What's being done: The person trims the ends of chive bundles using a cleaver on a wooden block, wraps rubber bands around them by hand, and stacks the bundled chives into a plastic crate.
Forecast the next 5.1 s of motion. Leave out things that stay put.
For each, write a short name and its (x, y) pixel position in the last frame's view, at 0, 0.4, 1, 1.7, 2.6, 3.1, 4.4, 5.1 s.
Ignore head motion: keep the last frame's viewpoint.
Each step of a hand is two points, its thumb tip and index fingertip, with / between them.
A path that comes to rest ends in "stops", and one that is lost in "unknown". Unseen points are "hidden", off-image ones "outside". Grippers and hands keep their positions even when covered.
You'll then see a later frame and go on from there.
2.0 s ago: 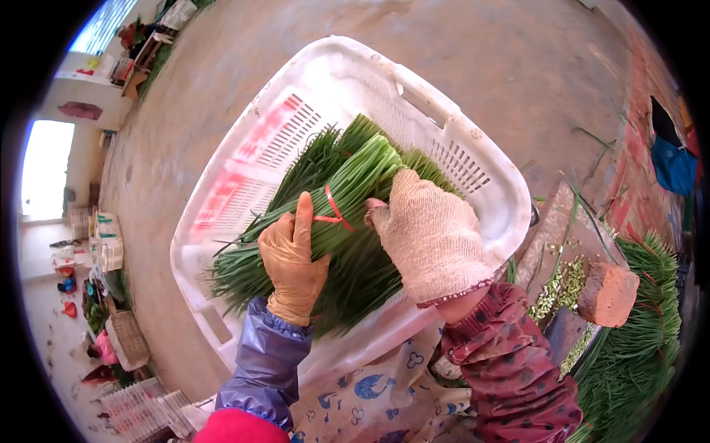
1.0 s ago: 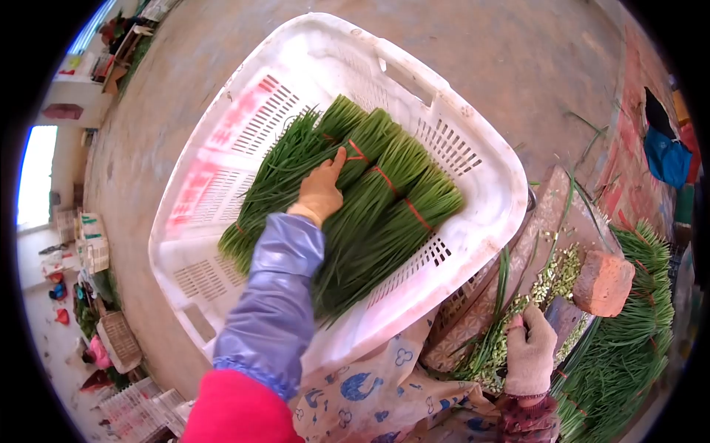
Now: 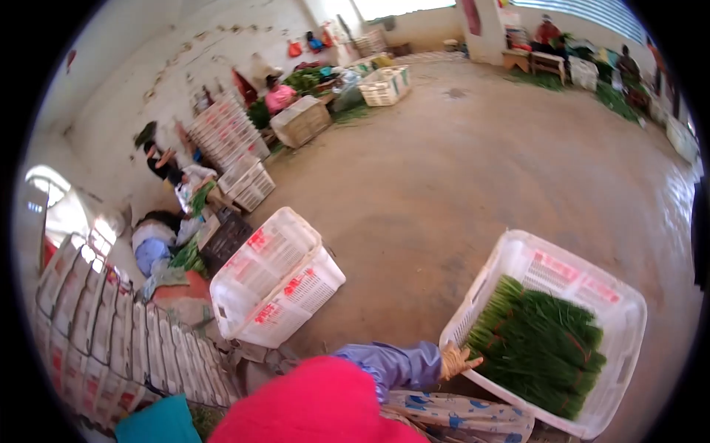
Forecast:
left hand: (452, 370)/(482, 361) (465, 366)/(479, 361) (468, 366)/(487, 359) (442, 342)/(471, 332) outside outside outside unknown
right hand: (534, 416)/(535, 410) (524, 388)/(527, 382) (526, 404)/(529, 399) outside outside outside unknown

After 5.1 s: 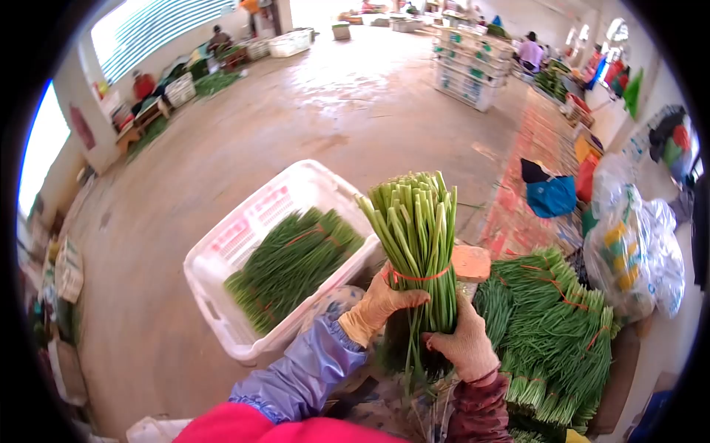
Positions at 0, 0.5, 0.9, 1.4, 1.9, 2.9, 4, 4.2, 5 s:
long chive bundle with loose red tie: (419, 271) (370, 292) (369, 301) (376, 304) (375, 307) (389, 321) (466, 345) (472, 365) (462, 370)
left hand: (431, 304)/(433, 261) (371, 328)/(359, 271) (369, 341)/(354, 287) (365, 350)/(370, 310) (369, 345)/(360, 295) (380, 369)/(383, 310) (313, 295)/(311, 279) (301, 272)/(297, 263) (316, 252)/(313, 252)
right hand: (429, 338)/(450, 290) (338, 310)/(332, 271) (339, 317)/(349, 308) (355, 373)/(368, 375) unknown

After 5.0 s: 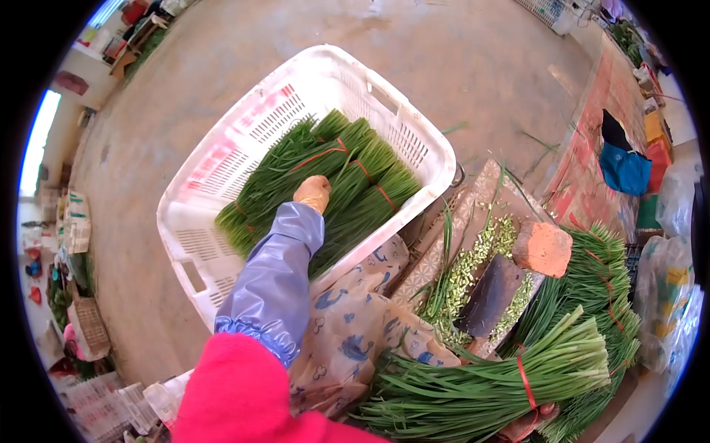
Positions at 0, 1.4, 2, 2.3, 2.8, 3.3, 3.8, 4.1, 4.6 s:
long chive bundle with loose red tie: (494, 388) (500, 390) outside hidden (362, 322) (390, 267) (443, 288) (432, 272) (434, 278)
dark steel cleaver: (490, 297) (490, 297) (490, 297) (490, 297) (490, 297) (501, 290) (487, 298) (525, 313) (531, 313)
white plastic crate: (302, 183) (288, 190) (285, 179) stops
left hand: (330, 184)/(327, 181) (185, 294)/(174, 278) outside unknown
right hand: (538, 401)/(542, 392) (522, 385)/(544, 370) outside outside (486, 350)/(501, 340) (471, 348)/(489, 342) (476, 341)/(484, 330) (507, 365)/(519, 360) (516, 367)/(527, 355)

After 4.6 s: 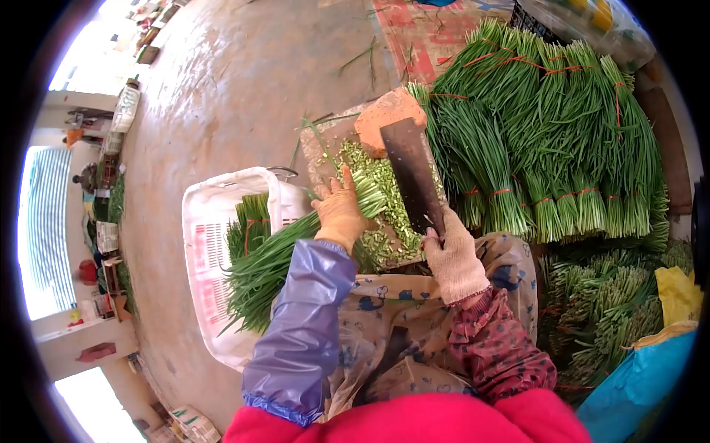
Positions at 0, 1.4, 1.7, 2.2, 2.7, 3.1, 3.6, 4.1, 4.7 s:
long chive bundle with loose red tie: (305, 241) (299, 246) (297, 249) (305, 240) (301, 229) (305, 300) (368, 327) (243, 367) (295, 339)
dark steel cleaver: (414, 177) (393, 202) (391, 196) (381, 196) (401, 202) (398, 216) (394, 241) (387, 281) (387, 281)
left hand: (373, 228)/(341, 165) (370, 218)/(351, 187) (365, 214)/(352, 187) (368, 227)/(348, 169) (341, 247)/(310, 185) (341, 307)/(248, 271) (309, 377)/(273, 306) (254, 418)/(219, 338) (285, 369)/(274, 337)
right hand: (434, 229)/(438, 210) (416, 241)/(419, 226) (415, 230)/(420, 221) (406, 230)/(404, 223) (426, 233)/(433, 221) (390, 339)/(382, 326) (405, 359)/(377, 304) (290, 410)/(278, 377) (420, 277)/(422, 264)

